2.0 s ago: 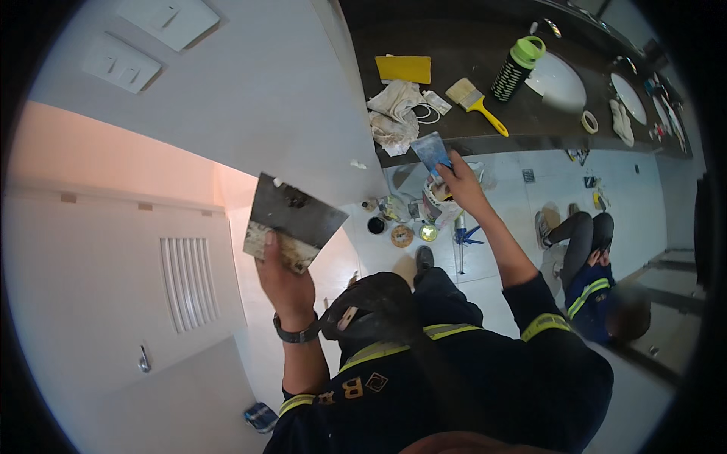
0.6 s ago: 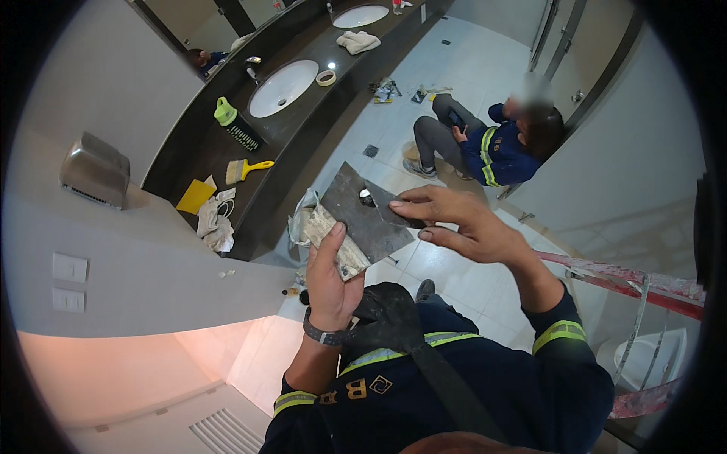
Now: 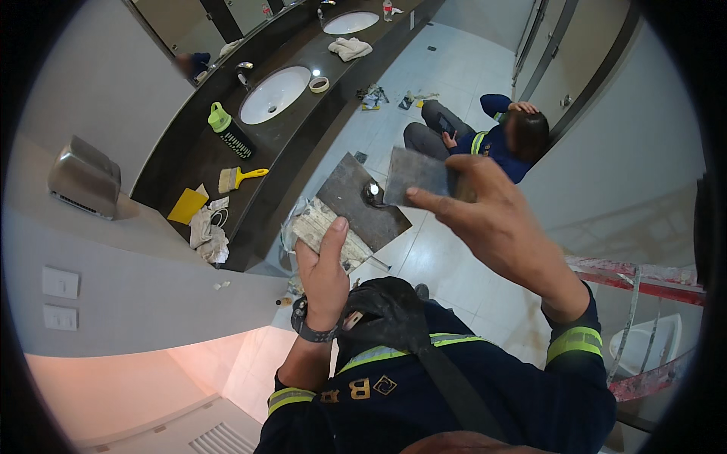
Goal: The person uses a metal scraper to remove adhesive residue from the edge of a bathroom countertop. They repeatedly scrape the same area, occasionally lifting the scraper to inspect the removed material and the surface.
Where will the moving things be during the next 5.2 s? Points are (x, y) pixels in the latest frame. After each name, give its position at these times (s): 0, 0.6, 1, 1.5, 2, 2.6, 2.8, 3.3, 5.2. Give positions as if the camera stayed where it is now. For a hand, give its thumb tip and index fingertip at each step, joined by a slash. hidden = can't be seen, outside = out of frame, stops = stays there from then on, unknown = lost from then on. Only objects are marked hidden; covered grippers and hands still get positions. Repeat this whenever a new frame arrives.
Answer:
wide metal putty knife with crusted wooden grip: (353, 213) (333, 216) (348, 212) (348, 203) (368, 219) (368, 221) (360, 212) (361, 217) (368, 224)
narrow metal scraper: (425, 179) (382, 192) (400, 177) (406, 208) (424, 176) (428, 172) (431, 166) (416, 177) (409, 189)
left hand: (333, 221)/(334, 213) (327, 221)/(331, 215) (323, 215)/(327, 196) (336, 222)/(339, 213) (339, 221)/(348, 207) (345, 222)/(347, 199) (342, 217)/(342, 203) (351, 219)/(345, 208) (345, 229)/(347, 206)
right hand: (449, 213)/(413, 191) (411, 227)/(379, 206) (423, 202)/(398, 180) (422, 207)/(418, 206) (449, 197)/(442, 165) (449, 199)/(421, 179) (463, 207)/(420, 187) (448, 214)/(406, 197) (435, 222)/(404, 198)

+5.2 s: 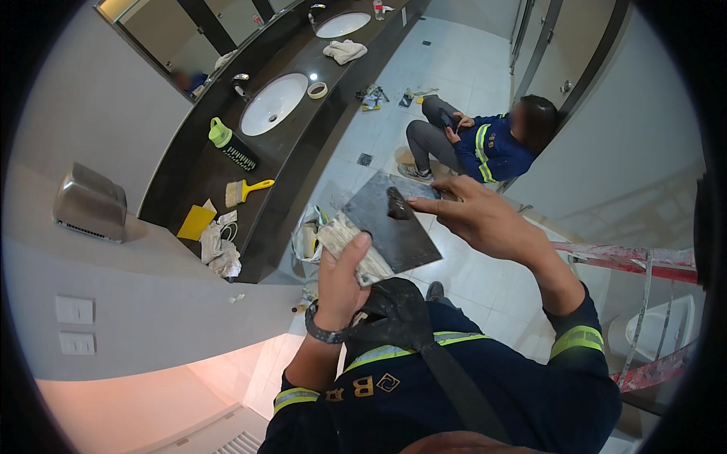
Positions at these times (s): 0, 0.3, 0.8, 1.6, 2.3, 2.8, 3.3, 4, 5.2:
wide metal putty knife with crusted wooden grip: (378, 229) (365, 210) (362, 213) (308, 216) (313, 234) (334, 233) (324, 223) (310, 236) (381, 75)
narrow metal scraper: (418, 192) (418, 173) (408, 177) (381, 207) (365, 219) (367, 208) (346, 217) (376, 176) (419, 81)
left hand: (356, 236)/(356, 212) (350, 215)/(348, 202) (356, 216)/(360, 216) (303, 229)/(307, 221) (312, 252)/(318, 237) (330, 251)/(336, 256) (304, 226)/(315, 207) (298, 245)/(297, 224) (366, 73)/(366, 68)
right hand: (445, 222)/(413, 202) (469, 200)/(424, 185) (453, 210)/(403, 196) (399, 199)/(395, 199) (381, 215)/(377, 212) (383, 206)/(379, 202) (390, 239)/(356, 221) (409, 214)/(361, 196) (435, 92)/(420, 82)

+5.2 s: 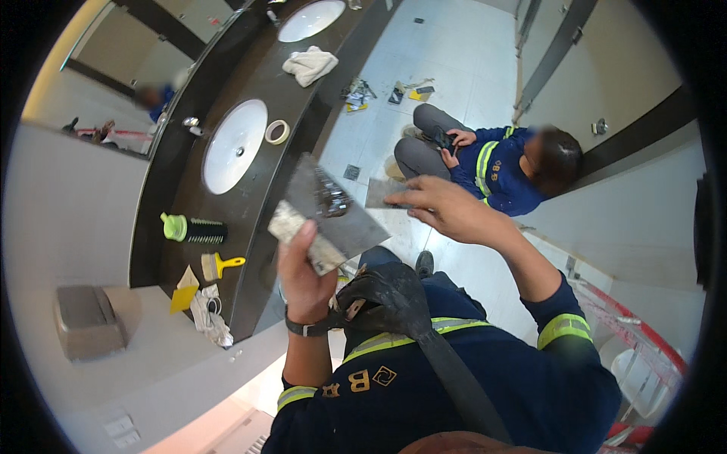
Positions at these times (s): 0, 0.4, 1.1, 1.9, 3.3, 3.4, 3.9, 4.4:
wide metal putty knife with crusted wooden grip: (325, 216) (269, 139) (255, 50) outside outside outside outside outside
narrow metal scraper: (391, 194) (393, 151) (414, 66) (458, 42) outside outside outside outside
left hand: (300, 228)/(303, 201) (249, 144)/(259, 127) (235, 49)/(247, 45) outside outside outside outside outside
right hand: (413, 214)/(392, 196) (411, 168)/(402, 155) (414, 73)/(418, 66) (455, 46)/(462, 44) outside outside outside outside

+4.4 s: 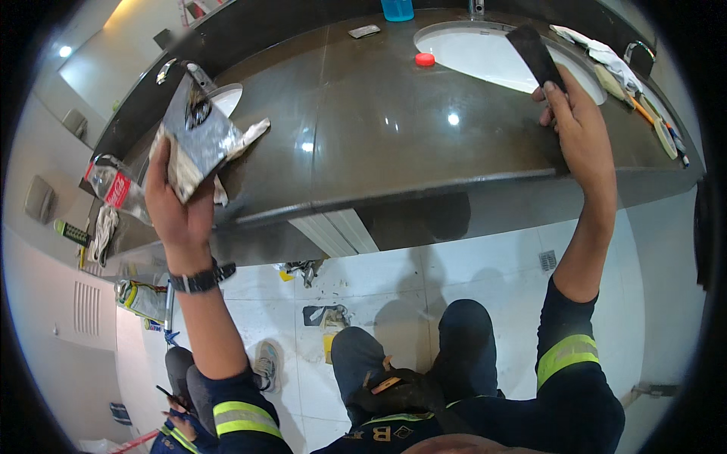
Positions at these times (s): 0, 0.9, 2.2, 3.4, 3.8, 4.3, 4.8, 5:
wide metal putty knife with crusted wooden grip: (193, 136) (216, 138) (242, 152) (232, 138) stops
narrow metal scraper: (537, 61) (548, 55) (286, 142) (383, 258) (322, 251) (310, 232) (303, 230) (302, 230)
left hand: (158, 150)/(175, 125) (178, 146)/(194, 124) (203, 144)/(222, 128) (187, 139)/(206, 119) stops
right hand: (550, 84)/(542, 65) (557, 77)/(546, 73) (338, 167)/(293, 141) (374, 274)/(378, 247) (309, 267)/(305, 242) (307, 245)/(300, 231) (307, 241)/(293, 244) (306, 240)/(290, 239)

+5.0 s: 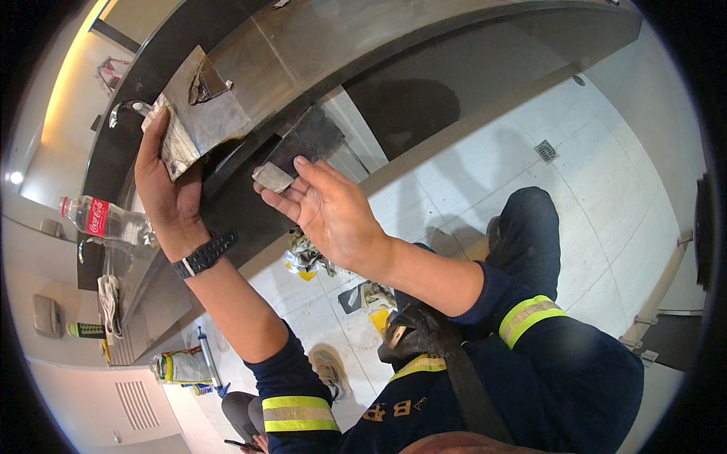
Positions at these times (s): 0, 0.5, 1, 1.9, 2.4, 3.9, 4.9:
wide metal putty knife with crusted wooden grip: (193, 112) (194, 113) (191, 114) (190, 112) (187, 113) (343, 214) (340, 220)
narrow metal scraper: (299, 149) (295, 152) (317, 177) (343, 180) (319, 161) (457, 185) (418, 180)
left hand: (155, 122)/(169, 102) (152, 122)/(165, 101) (151, 122)/(164, 103) (148, 122)/(159, 102) (148, 125)/(160, 105) (282, 222)/(300, 191) (310, 223)/(312, 207)
right hand: (307, 159)/(289, 163) (301, 159)/(276, 162) (321, 191)/(300, 188) (344, 195)/(335, 196) (326, 170)/(309, 178) (462, 177)/(428, 182) (450, 175)/(409, 171)

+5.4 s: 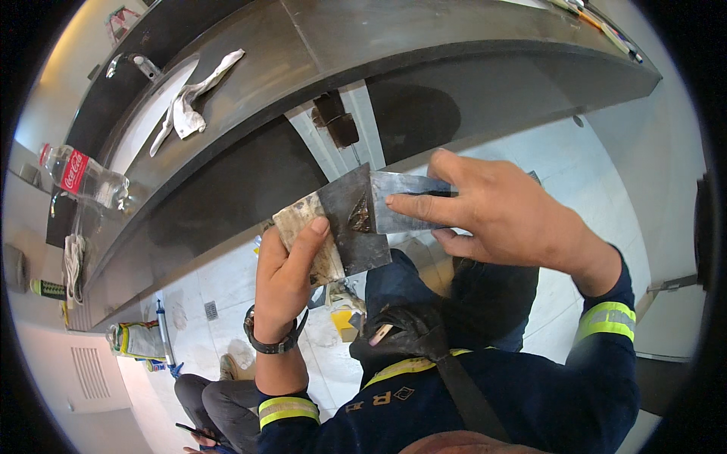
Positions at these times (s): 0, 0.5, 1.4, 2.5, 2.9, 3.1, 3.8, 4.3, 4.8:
wide metal putty knife with crusted wooden grip: (334, 226) (168, 58) (182, 70) (183, 65) (188, 65) (170, 89) (364, 229) (354, 222) (165, 130)
narrow metal scraper: (412, 202) (380, 212) (330, 187) (309, 201) (376, 213) (421, 190) (426, 188) (425, 203) (416, 209)
left hand: (311, 228)/(309, 215) (132, 72)/(139, 54) (150, 68)/(161, 59) (154, 64)/(163, 53) (147, 72)/(160, 54) (123, 122)/(139, 91) (316, 226)/(327, 206) (329, 211)/(335, 204) (134, 175)/(124, 134)
right hand: (448, 232)/(403, 198) (392, 234)/(379, 209) (334, 199)/(323, 190) (318, 205)/(306, 211) (383, 220)/(375, 214) (432, 201)/(415, 185) (437, 186)/(425, 173) (459, 225)/(413, 191) (427, 224)/(415, 200)

